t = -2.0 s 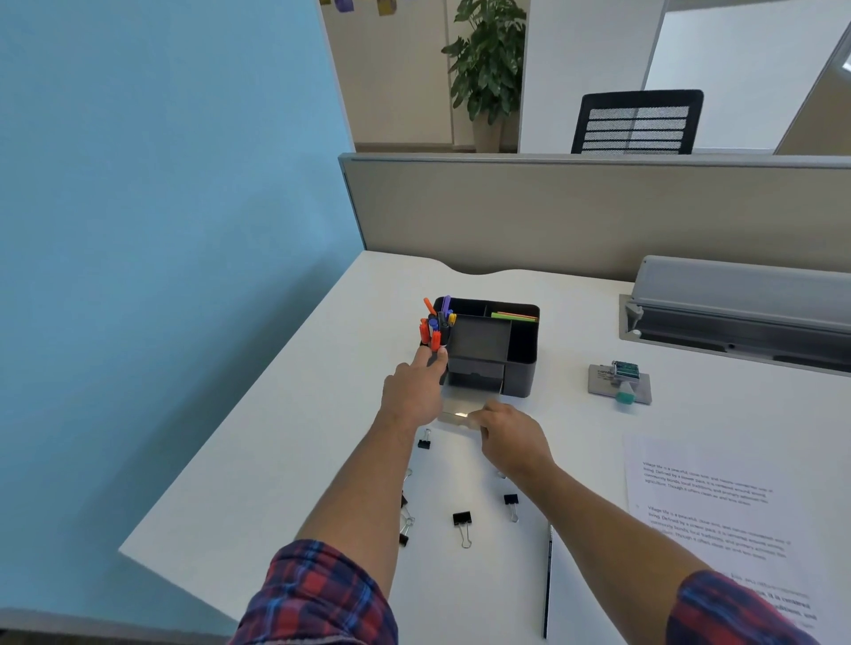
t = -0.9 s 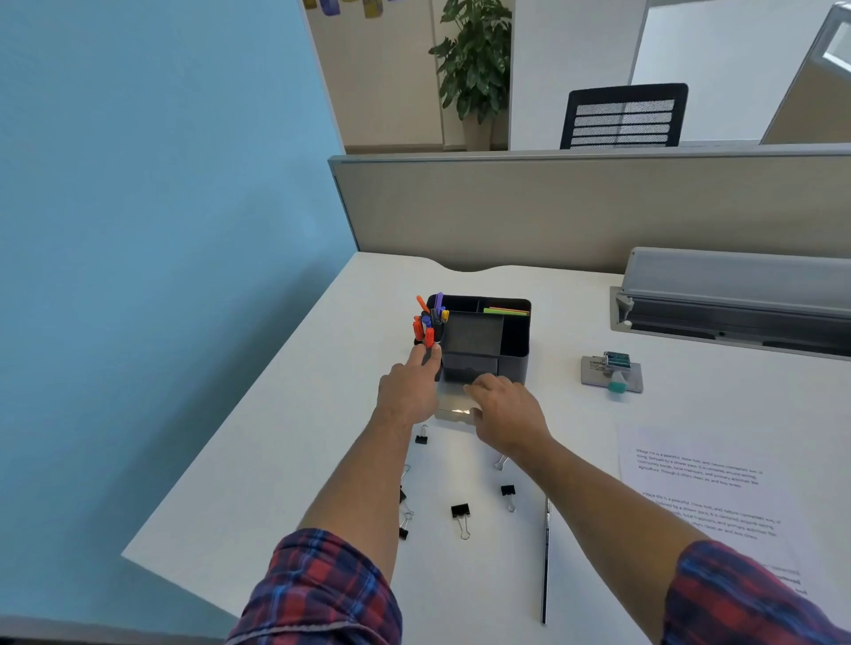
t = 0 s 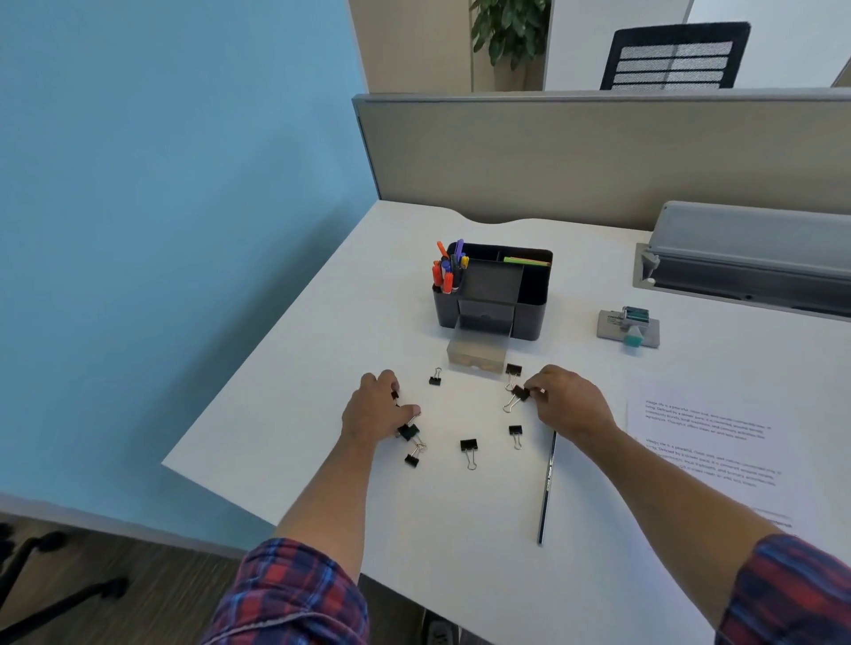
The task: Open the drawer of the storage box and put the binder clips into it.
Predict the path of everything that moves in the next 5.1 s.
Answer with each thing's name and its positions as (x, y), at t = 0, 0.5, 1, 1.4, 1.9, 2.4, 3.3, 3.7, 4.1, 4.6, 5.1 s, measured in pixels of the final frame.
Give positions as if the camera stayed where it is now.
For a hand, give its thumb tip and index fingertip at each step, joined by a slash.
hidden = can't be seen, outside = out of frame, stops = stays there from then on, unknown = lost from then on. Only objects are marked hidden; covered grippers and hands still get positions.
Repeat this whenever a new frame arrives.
black binder clip: (519, 395) (510, 407) (505, 413) (504, 412) (503, 413) (507, 408) (503, 413) (494, 402) (486, 337) (494, 355) (494, 355)
black binder clip: hidden hidden hidden hidden (426, 386) (460, 326) (464, 348) stops
black binder clip: (395, 395) (413, 409) (423, 401) (431, 399) (443, 397) stops
left hand: (418, 409)/(394, 393) (424, 417)/(416, 409) (423, 410)/(430, 406) (423, 405)/(435, 401) (434, 397)/(437, 387) (469, 326)/(459, 317) (455, 335)/(454, 331) (447, 352)/(446, 348) (438, 399)/(430, 385) (442, 400)/(441, 392) (443, 399)/(435, 387)
right hand: (541, 391)/(528, 389) (516, 411)/(517, 399) (509, 415)/(506, 401) (510, 414)/(506, 403) (513, 413)/(505, 402) (507, 412)/(506, 405) (498, 424)/(499, 409) (488, 412)/(487, 399) (489, 337)/(479, 330) (493, 356)/(480, 332) (517, 401)/(527, 388)

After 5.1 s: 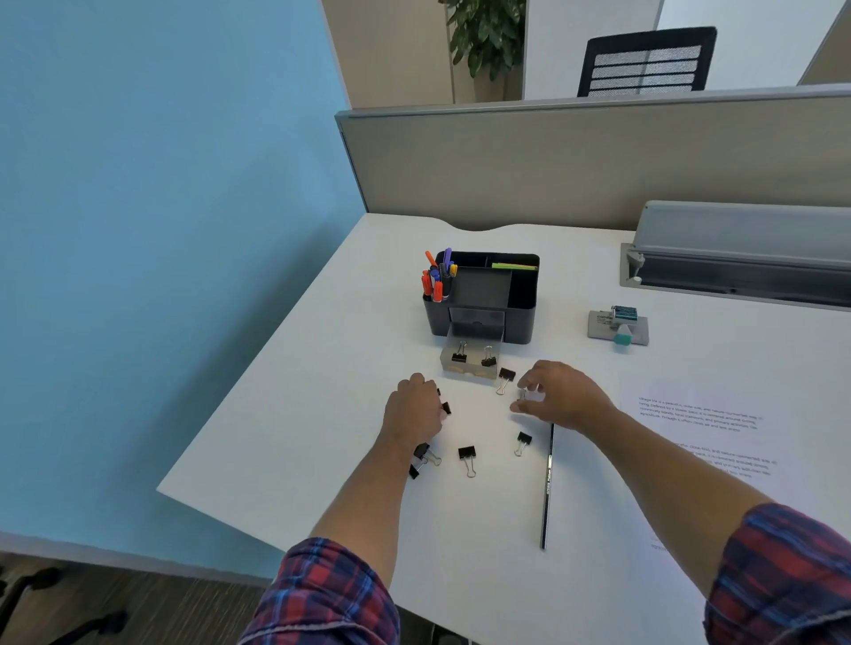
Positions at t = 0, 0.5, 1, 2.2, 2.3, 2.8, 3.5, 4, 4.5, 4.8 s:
black binder clip: (505, 378) (505, 378) (505, 378) (505, 378) (505, 378) (505, 378) (506, 402) (505, 419) (522, 422) hidden
black binder clip: (445, 408) (449, 412) (453, 406) (443, 352) (474, 355) stops
left hand: (439, 408)/(431, 395) (435, 413)/(436, 403) (437, 412)/(443, 410) (442, 351)/(444, 350) (434, 359)/(432, 362) (441, 404)/(440, 397) (437, 417)/(453, 410) (441, 424)/(450, 424) (420, 425)/(411, 426) (451, 455)/(412, 421)
right hand: (513, 405)/(522, 392) (507, 407)/(512, 406) (519, 405)/(504, 414) (496, 353)/(485, 353) (497, 350)/(486, 346) (511, 401)/(515, 367) (515, 406)/(506, 392) (518, 417)/(506, 395) (522, 416)/(502, 418) (511, 454)/(513, 426)

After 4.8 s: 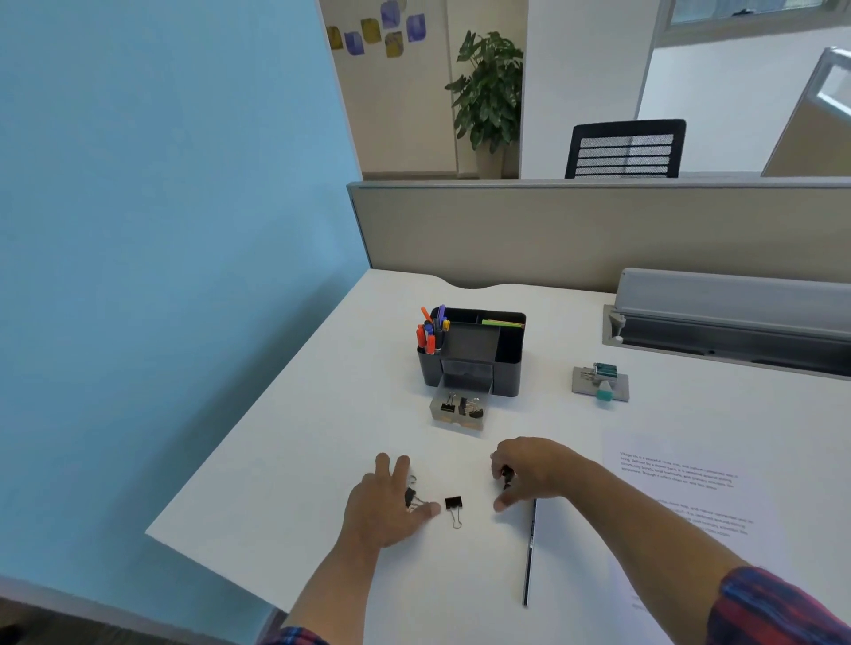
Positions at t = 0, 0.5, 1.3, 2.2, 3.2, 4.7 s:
black binder clip: (507, 476) (496, 486) (488, 437) (488, 391) hidden hidden
black binder clip: (412, 497) (435, 469) (439, 451) (431, 399) (464, 396) hidden
left hand: (437, 504)/(402, 469) (435, 497)/(417, 491) (430, 491)/(425, 480) (430, 409)/(427, 420) (464, 373)/(463, 394) (400, 503)/(403, 490)
right hand: (495, 505)/(499, 476) (490, 507)/(495, 482) (482, 451)/(480, 450) (475, 400)/(483, 374) (456, 495)/(457, 467) (452, 494)/(449, 486)

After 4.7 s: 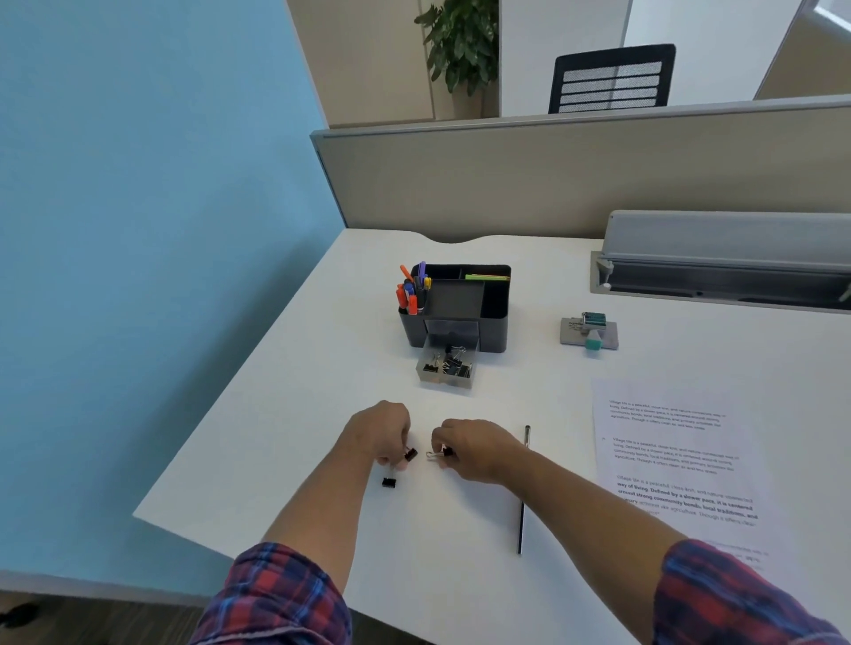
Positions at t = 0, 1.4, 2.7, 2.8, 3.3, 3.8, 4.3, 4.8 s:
translucent storage box drawer: (447, 366) (447, 366) (447, 366) (457, 362) (458, 363) (455, 362) (457, 346) (464, 342)
black binder clip: (443, 453) (460, 357) hidden hidden hidden hidden hidden hidden
black binder clip: (410, 455) (424, 447) (449, 355) (450, 356) hidden hidden hidden hidden
left hand: (390, 467)/(393, 454) (427, 457)/(413, 433) (440, 354)/(445, 352) (438, 354)/(445, 350) (446, 357)/(442, 361) (431, 372)/(444, 315) (432, 361)/(443, 310) (437, 365)/(445, 313)
right hand: (442, 455)/(439, 447) (470, 362)/(466, 348) (469, 402)/(461, 378) (468, 403)/(460, 377) (467, 401)/(461, 375) (463, 409)/(449, 378) (455, 399)/(449, 360) (483, 423)/(468, 412)

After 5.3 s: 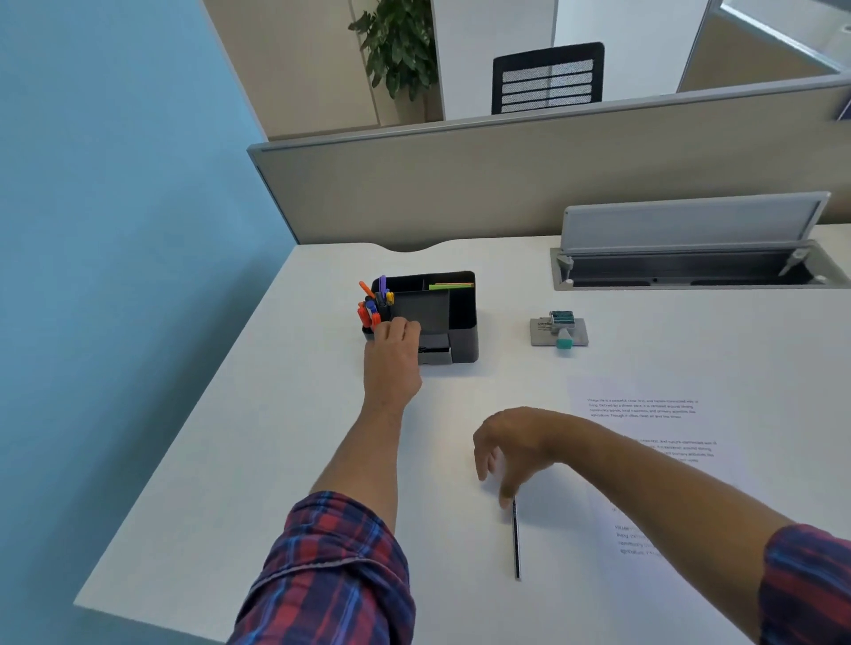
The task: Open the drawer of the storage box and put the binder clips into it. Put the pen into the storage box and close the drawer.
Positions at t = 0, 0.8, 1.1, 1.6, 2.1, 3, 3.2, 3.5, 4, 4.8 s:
slim black and silver pen: (516, 529) (498, 510) (480, 507) (457, 451) (452, 384) (444, 384) (448, 378) (446, 368) (450, 373) (440, 379)
left hand: (417, 367)/(414, 331) (424, 357)/(413, 328) (422, 353)/(414, 328) (423, 362)/(415, 333) (403, 344)/(412, 335) stops
right hand: (501, 507)/(486, 477) (509, 498)/(494, 487) (502, 493)/(492, 483) (481, 446)/(460, 446) (452, 391)/(428, 348) (446, 385)/(429, 352) (454, 381)/(445, 355) (450, 373)/(448, 349) (444, 373)/(435, 345) (419, 390)/(423, 366)

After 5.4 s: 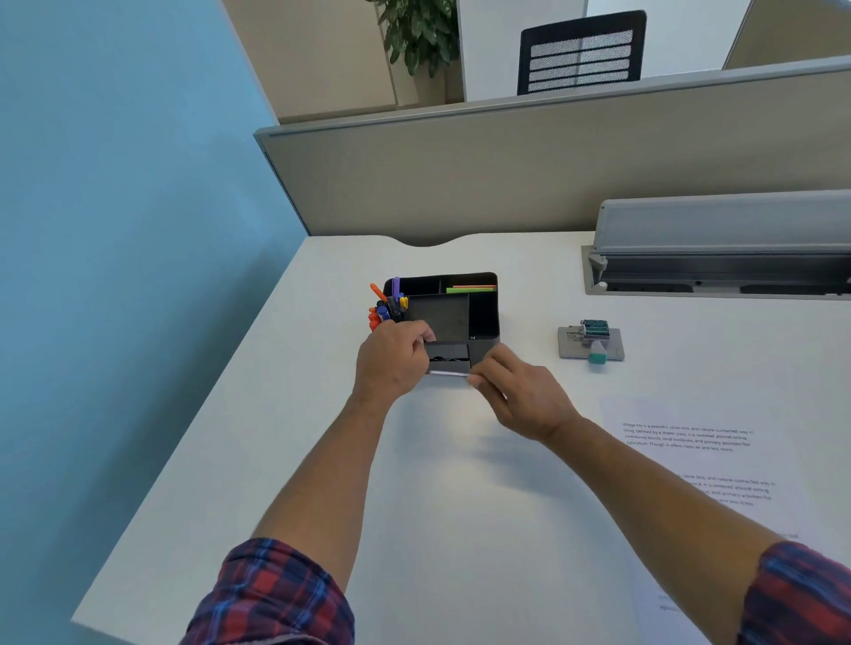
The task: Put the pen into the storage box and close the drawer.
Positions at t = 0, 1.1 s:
left hand: (414, 336)/(428, 338) (418, 353)/(426, 340)
right hand: (472, 373)/(477, 374) (483, 331)/(489, 315)

